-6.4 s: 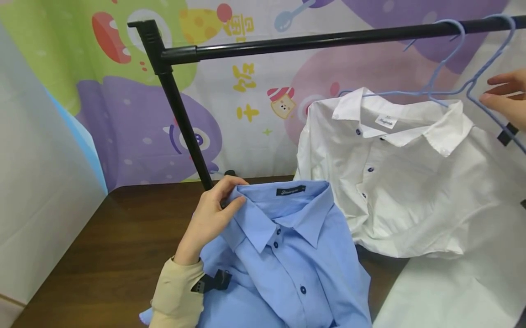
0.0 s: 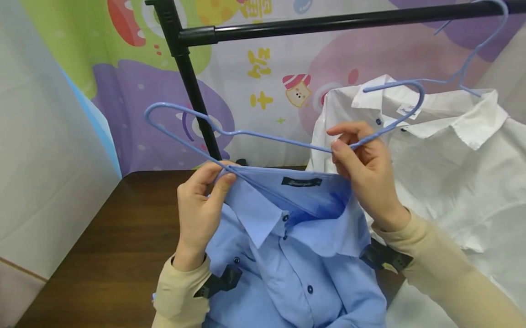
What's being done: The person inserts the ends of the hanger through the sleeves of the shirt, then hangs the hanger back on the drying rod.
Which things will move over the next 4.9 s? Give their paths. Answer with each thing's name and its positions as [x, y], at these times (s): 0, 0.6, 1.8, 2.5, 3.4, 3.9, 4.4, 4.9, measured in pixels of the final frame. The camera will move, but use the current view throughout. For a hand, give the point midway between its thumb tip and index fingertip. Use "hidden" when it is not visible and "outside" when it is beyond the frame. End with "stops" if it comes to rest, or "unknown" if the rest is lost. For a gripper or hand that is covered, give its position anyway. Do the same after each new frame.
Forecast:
light blue button-up shirt: [298, 273] [300, 271] [304, 263] [305, 274] [310, 282] [309, 284] stops
blue wire hanger: [325, 173] [334, 178] [345, 192] [347, 192] [340, 202] [320, 208] [319, 198] [306, 187]
left hand: [234, 171] [215, 164] [204, 160] [214, 169] [260, 188] [288, 200] [273, 190] [259, 179]
right hand: [325, 140] [336, 151] [346, 173] [345, 169] [331, 184] [309, 193] [333, 181] [342, 199]

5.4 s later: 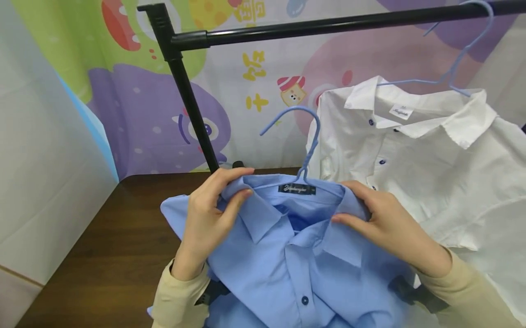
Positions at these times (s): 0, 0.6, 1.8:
light blue button-up shirt: [300, 282] [306, 272] hidden
blue wire hanger: [300, 187] [310, 178] hidden
left hand: [250, 181] [238, 188] unknown
right hand: [327, 202] [340, 186] unknown

